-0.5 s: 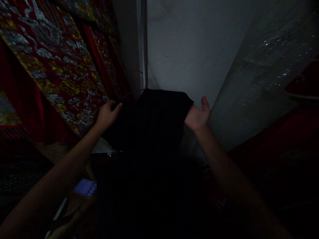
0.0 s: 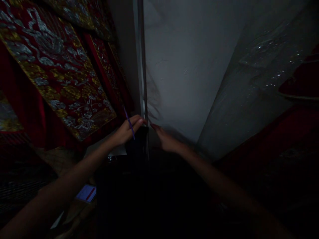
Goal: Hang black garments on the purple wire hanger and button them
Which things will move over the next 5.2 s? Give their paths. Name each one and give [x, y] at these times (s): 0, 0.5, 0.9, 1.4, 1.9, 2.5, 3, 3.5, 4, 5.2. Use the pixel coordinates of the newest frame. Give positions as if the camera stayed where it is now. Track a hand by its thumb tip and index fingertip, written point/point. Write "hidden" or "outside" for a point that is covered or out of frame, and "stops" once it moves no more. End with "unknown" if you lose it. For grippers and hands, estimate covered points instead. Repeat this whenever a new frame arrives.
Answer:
black short-sleeved garment: [138, 156] [142, 156] [146, 157] [140, 155] [142, 156] [148, 152] [146, 155] [146, 155] [139, 158] [142, 174]
purple wire hanger: [130, 124] [152, 108] [146, 106] stops
left hand: [145, 120]/[149, 126] [123, 122]/[133, 127] [129, 146]/[124, 141] [135, 159]/[133, 157] [132, 162]/[120, 156] [148, 157]/[149, 157] [153, 159]/[155, 158] [146, 113]/[147, 115] unknown
right hand: [151, 147]/[148, 126] [167, 129]/[171, 108] [158, 128]/[156, 106] [150, 150]/[146, 159] [156, 154]/[155, 161] [147, 153]/[147, 159] [149, 110]/[147, 114] [150, 119]/[150, 125] [156, 153]/[155, 159] [156, 120]/[154, 120]

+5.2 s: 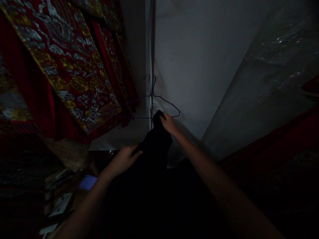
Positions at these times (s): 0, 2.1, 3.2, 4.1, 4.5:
black short-sleeved garment: [147, 169] [154, 149] [134, 174] [152, 154] [150, 151]
purple wire hanger: [153, 103] [154, 99] [128, 118] [151, 101] [151, 101]
left hand: [142, 154]/[143, 153] [124, 108]/[125, 109] [127, 116]/[125, 118] [151, 149]/[149, 151] [155, 160]/[157, 156]
right hand: [161, 117]/[160, 117] [187, 109]/[177, 114] [169, 122]/[165, 126] [189, 114]/[188, 114] [154, 163]/[155, 159]

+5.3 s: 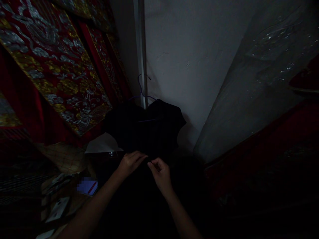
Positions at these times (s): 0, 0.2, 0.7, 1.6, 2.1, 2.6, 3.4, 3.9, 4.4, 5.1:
black short-sleeved garment: [147, 151] [146, 150] [148, 150] [142, 153] [147, 149] [146, 152] [150, 152] [154, 157] [135, 186] [151, 191]
left hand: [145, 159]/[146, 158] [145, 155]/[148, 155] [139, 106]/[140, 106] [138, 114]/[138, 117] [144, 136]/[145, 138] [147, 112]/[146, 117] [151, 137]/[147, 142] [125, 106]/[126, 106] [106, 135]/[109, 133] [146, 160]/[150, 168]
right hand: [149, 162]/[150, 165] [151, 161]/[153, 165] [148, 161]/[149, 162] [141, 108]/[143, 111] [141, 86]/[144, 93] [147, 107]/[149, 111] [188, 90]/[184, 95] [183, 131]/[186, 134] [162, 147]/[162, 145] [151, 165]/[151, 160]

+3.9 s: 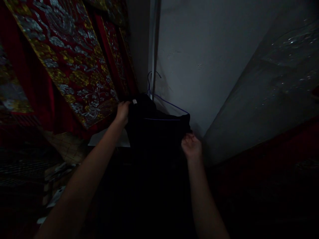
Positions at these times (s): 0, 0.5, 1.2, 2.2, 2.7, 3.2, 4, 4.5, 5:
black short-sleeved garment: [157, 156] [137, 182] [153, 189] [155, 170] [134, 168] [141, 163] [144, 149] stops
purple wire hanger: [152, 102] [152, 102] [152, 102] [152, 102] [152, 102] [154, 102] hidden hidden [152, 94]
left hand: [132, 103]/[133, 102] [111, 130]/[114, 128] [149, 158]/[152, 166] [141, 165]/[144, 164] [114, 135]/[115, 134] [125, 113]/[128, 106] unknown
right hand: [188, 133]/[191, 136] [165, 147]/[165, 144] [155, 163]/[155, 159] [174, 107]/[172, 107] [159, 117]/[161, 120] [162, 120]/[166, 125] [183, 103]/[186, 107] unknown

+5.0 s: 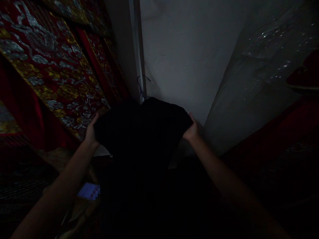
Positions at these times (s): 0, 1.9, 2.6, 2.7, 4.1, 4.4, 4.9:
black short-sleeved garment: [141, 151] [142, 155] [151, 155] [149, 154] stops
purple wire hanger: [143, 98] [156, 108] [145, 105] stops
right hand: [189, 110]/[179, 111] [171, 129]/[176, 113] [170, 131]/[178, 119] [163, 148]/[164, 148] [152, 167]/[151, 173] [154, 122]/[153, 126] [152, 109]/[150, 116]

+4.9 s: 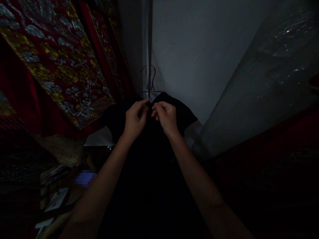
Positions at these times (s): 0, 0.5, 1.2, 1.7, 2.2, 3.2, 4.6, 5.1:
black short-sleeved garment: [149, 147] [144, 149] [147, 177] [155, 179] [147, 164] [143, 162] [149, 148] [158, 140]
purple wire hanger: [152, 96] [152, 96] [152, 96] [152, 96] [152, 96] [155, 99] [151, 96] [165, 80]
left hand: [147, 110]/[150, 103] [113, 99]/[116, 100] [134, 139]/[133, 140] [150, 149]/[153, 146] [133, 158]/[133, 157] [121, 118]/[117, 119] [122, 104]/[122, 105] [141, 87]/[143, 82]
right hand: [156, 103]/[153, 110] [153, 132]/[153, 137] [155, 151]/[155, 148] [161, 135]/[156, 137] unknown

